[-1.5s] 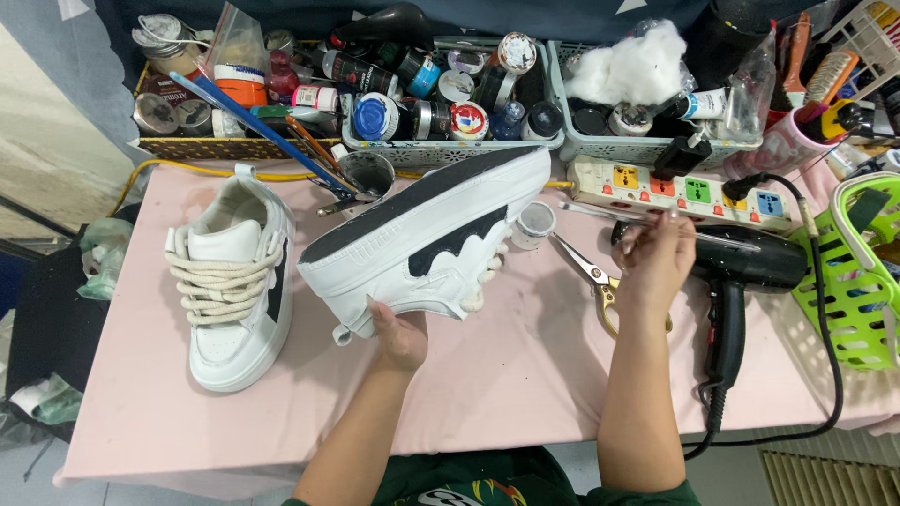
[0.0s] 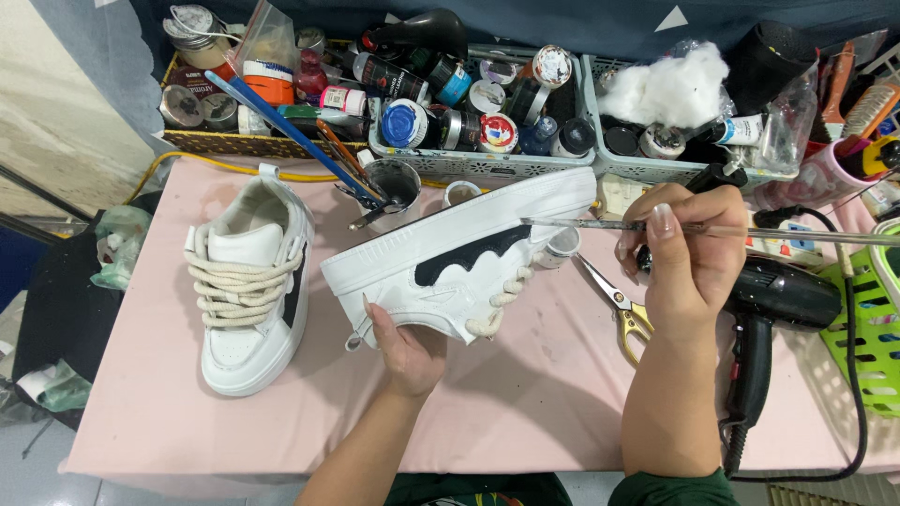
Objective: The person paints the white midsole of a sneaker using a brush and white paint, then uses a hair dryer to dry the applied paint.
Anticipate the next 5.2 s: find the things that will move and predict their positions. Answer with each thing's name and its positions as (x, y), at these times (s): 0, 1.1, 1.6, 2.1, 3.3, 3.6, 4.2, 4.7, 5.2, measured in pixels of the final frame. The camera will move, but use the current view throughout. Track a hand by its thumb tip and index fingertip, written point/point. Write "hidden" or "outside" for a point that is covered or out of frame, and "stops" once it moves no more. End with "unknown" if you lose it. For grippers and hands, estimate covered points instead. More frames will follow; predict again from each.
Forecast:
thin clear-handled paintbrush: (714, 231) (707, 229) (730, 220) (709, 222) (759, 211) (732, 221) (779, 207) (779, 214) (774, 215)
left hand: (370, 307)/(403, 258) (370, 309)/(403, 257) (370, 308)/(402, 257) (369, 311)/(400, 257) (377, 311)/(407, 257) (375, 311)/(398, 257) (375, 305)/(401, 255) (362, 304)/(391, 251) (356, 296)/(385, 247)
right hand: (662, 212)/(676, 224) (650, 211)/(662, 225) (688, 200)/(698, 215) (650, 206)/(663, 218) (703, 190)/(714, 203) (673, 203)/(684, 216) (715, 187)/(726, 203) (722, 194)/(733, 208) (721, 196)/(730, 207)

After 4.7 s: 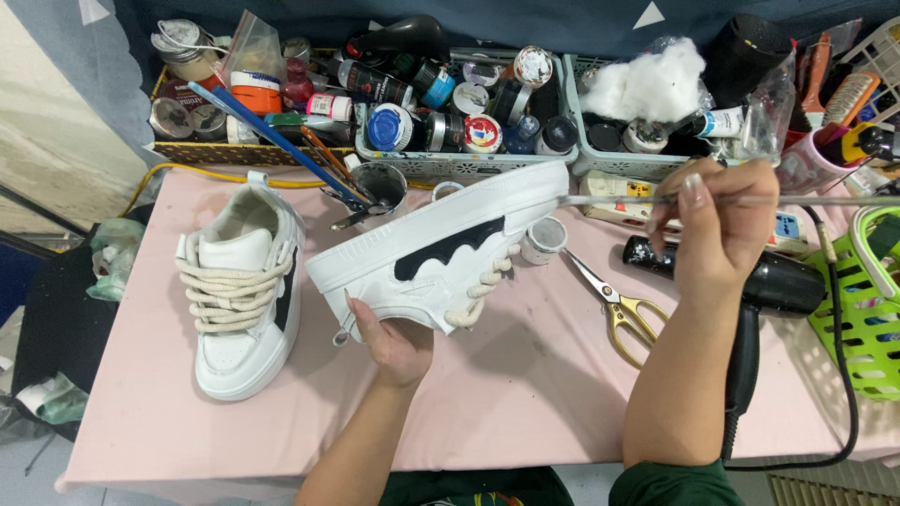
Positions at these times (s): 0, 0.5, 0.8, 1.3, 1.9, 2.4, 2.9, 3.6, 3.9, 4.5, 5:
thin clear-handled paintbrush: (748, 200) (745, 201) (748, 196) (753, 198) (802, 192) (811, 223) (638, 223) (702, 192) (677, 196) (752, 185) (582, 203)
left hand: (353, 304)/(381, 252) (346, 297)/(375, 249) (341, 295)/(376, 247) (344, 295)/(371, 246) (357, 304)/(378, 253) (382, 311)/(406, 254) (393, 315)/(414, 263) (386, 306)/(403, 259) (376, 306)/(394, 254) stops
right hand: (694, 182)/(705, 195) (693, 184)/(703, 195) (676, 177)/(691, 190) (687, 177)/(699, 193) (732, 166)/(746, 176) (811, 204)/(820, 208) (582, 214)/(594, 220) (641, 178)/(653, 191) (618, 192)/(629, 199) (678, 186)/(686, 182) (615, 245)/(580, 224)

